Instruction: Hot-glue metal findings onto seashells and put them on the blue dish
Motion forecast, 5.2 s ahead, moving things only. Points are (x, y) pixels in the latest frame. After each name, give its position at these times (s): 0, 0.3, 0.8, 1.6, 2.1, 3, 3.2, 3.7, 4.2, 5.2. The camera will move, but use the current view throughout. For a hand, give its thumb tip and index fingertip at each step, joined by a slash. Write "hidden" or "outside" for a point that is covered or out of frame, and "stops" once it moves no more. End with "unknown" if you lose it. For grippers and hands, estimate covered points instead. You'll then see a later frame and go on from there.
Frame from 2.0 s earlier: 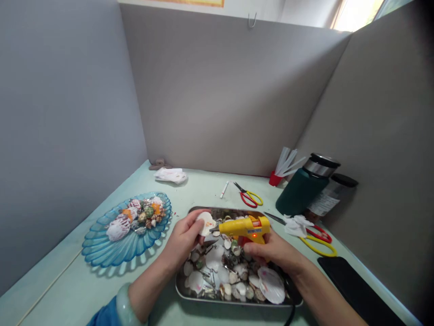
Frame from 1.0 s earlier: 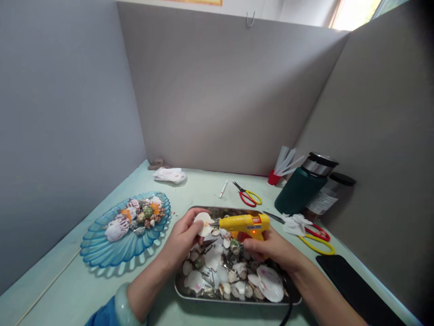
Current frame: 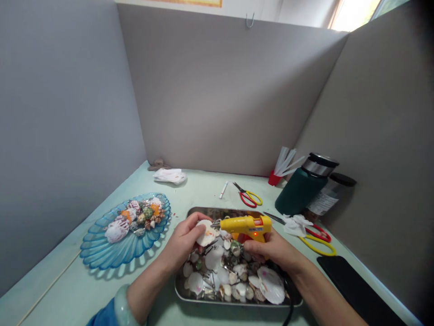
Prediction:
left hand: (208, 224)/(212, 225) (208, 222)/(209, 219) (209, 227)/(208, 221) (207, 223)/(206, 218) (209, 225)/(208, 221) (206, 223)/(210, 219) stops

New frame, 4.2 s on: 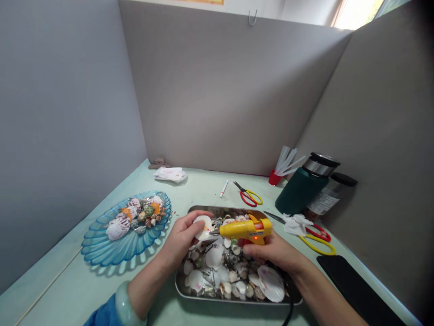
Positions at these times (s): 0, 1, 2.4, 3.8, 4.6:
yellow hot glue gun: (248, 229) (249, 229) (250, 225) (245, 241) (244, 243)
left hand: (208, 221)/(213, 217) (208, 220)/(213, 216) (212, 224)/(210, 222) (210, 221)/(208, 223) (208, 219)/(206, 222)
right hand: (242, 250)/(238, 240) (243, 249)/(239, 240) (242, 242)/(238, 231) (244, 246)/(236, 230) (243, 245)/(234, 232)

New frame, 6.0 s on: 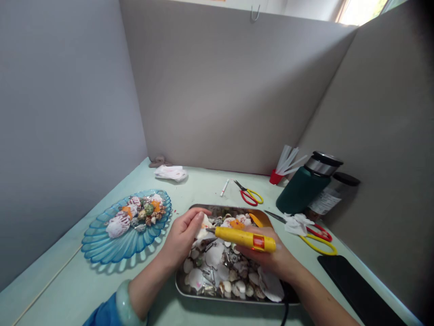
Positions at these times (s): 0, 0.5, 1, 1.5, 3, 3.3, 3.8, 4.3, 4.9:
white scallop shell with orange mark: (204, 227) (204, 228) (204, 227) (204, 228) (204, 228) (204, 228) (200, 215) (200, 213) (195, 213)
yellow hot glue gun: (247, 238) (247, 236) (247, 238) (247, 238) (246, 238) (246, 236) (256, 231) (261, 255) (254, 262)
left hand: (204, 213)/(210, 215) (204, 214)/(211, 218) (204, 212)/(210, 215) (205, 213)/(211, 215) (205, 214)/(209, 218) (205, 214)/(210, 218) (203, 210)/(204, 205) (202, 212)/(203, 207) (201, 212)/(198, 208)
right hand: (238, 247)/(240, 248) (239, 245)/(237, 243) (238, 247)/(240, 247) (238, 248)/(234, 240) (238, 248)/(235, 242) (238, 248)/(232, 237) (249, 240)/(247, 236) (275, 264)/(265, 244) (253, 264)/(251, 258)

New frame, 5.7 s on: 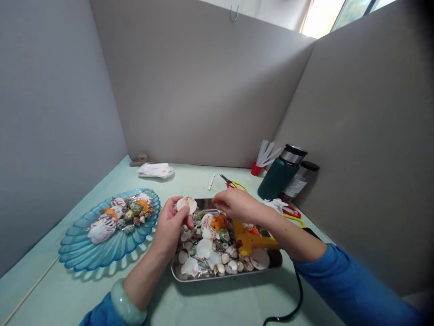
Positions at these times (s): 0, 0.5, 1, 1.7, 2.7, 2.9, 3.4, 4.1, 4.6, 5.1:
yellow hot glue gun: (248, 241) (248, 241) (248, 241) (248, 241) (248, 241) (248, 241) (245, 236) (241, 230) (262, 214) (252, 232)
right hand: (219, 206)/(213, 207) (213, 211)/(211, 210) (223, 231)/(223, 228) (214, 240)/(209, 232) (208, 244)/(210, 239) (200, 250)/(200, 242) (223, 249)/(226, 246) (245, 239)/(247, 235) (271, 225)/(262, 215) (265, 241)/(251, 228)

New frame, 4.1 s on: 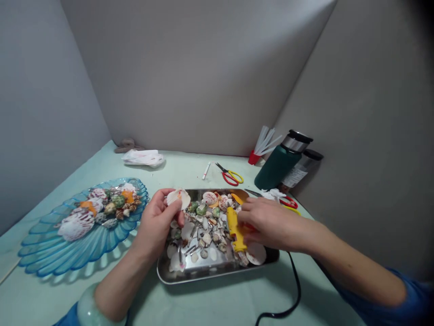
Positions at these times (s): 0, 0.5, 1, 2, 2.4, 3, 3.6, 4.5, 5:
white scallop shell with orange mark: (178, 199) (178, 199) (178, 200) (179, 199) (181, 202) (196, 211) stops
yellow hot glue gun: (237, 231) (264, 211) (253, 236) (235, 249) stops
silver metal hair clip: hidden hidden hidden (230, 191) (223, 191) (205, 204) (202, 204) (202, 204) (197, 202)
left hand: (183, 198)/(180, 195) (184, 199)/(180, 195) (185, 199)/(181, 195) (183, 199)/(181, 196) (186, 199)/(184, 199) (209, 216)/(201, 201) (200, 207)/(202, 207) (204, 206)/(201, 206) (201, 205)/(201, 210)
right hand: (240, 234)/(243, 229) (271, 220)/(260, 208) (264, 239)/(248, 223) (232, 195)/(229, 194) (223, 192)/(223, 190) (213, 194)/(207, 195) (212, 203)/(204, 203) (216, 204)/(209, 207) (207, 204)/(201, 206)

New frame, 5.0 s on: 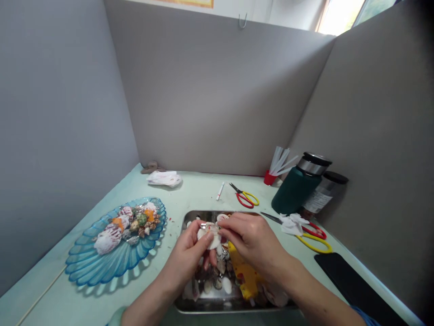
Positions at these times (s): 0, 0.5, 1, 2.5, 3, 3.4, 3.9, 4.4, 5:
silver metal hair clip: (212, 225) (209, 224) (209, 225) (209, 226) (210, 228) (212, 228) (213, 233) (214, 237) (218, 231)
left hand: (215, 229)/(216, 234) (212, 228)/(212, 237) (211, 229)/(210, 238) (212, 227)/(211, 230) (205, 225)/(207, 233) (204, 229)/(209, 230) (211, 238)/(216, 231) (215, 241)/(218, 231) (210, 227)/(215, 231)
right hand: (221, 228)/(216, 230) (220, 229)/(216, 232) (220, 230)/(216, 234) (221, 230)/(214, 229) (221, 234)/(212, 232) (223, 233)/(213, 233) (229, 233)/(220, 232) (231, 230)/(220, 227) (222, 234)/(228, 240)

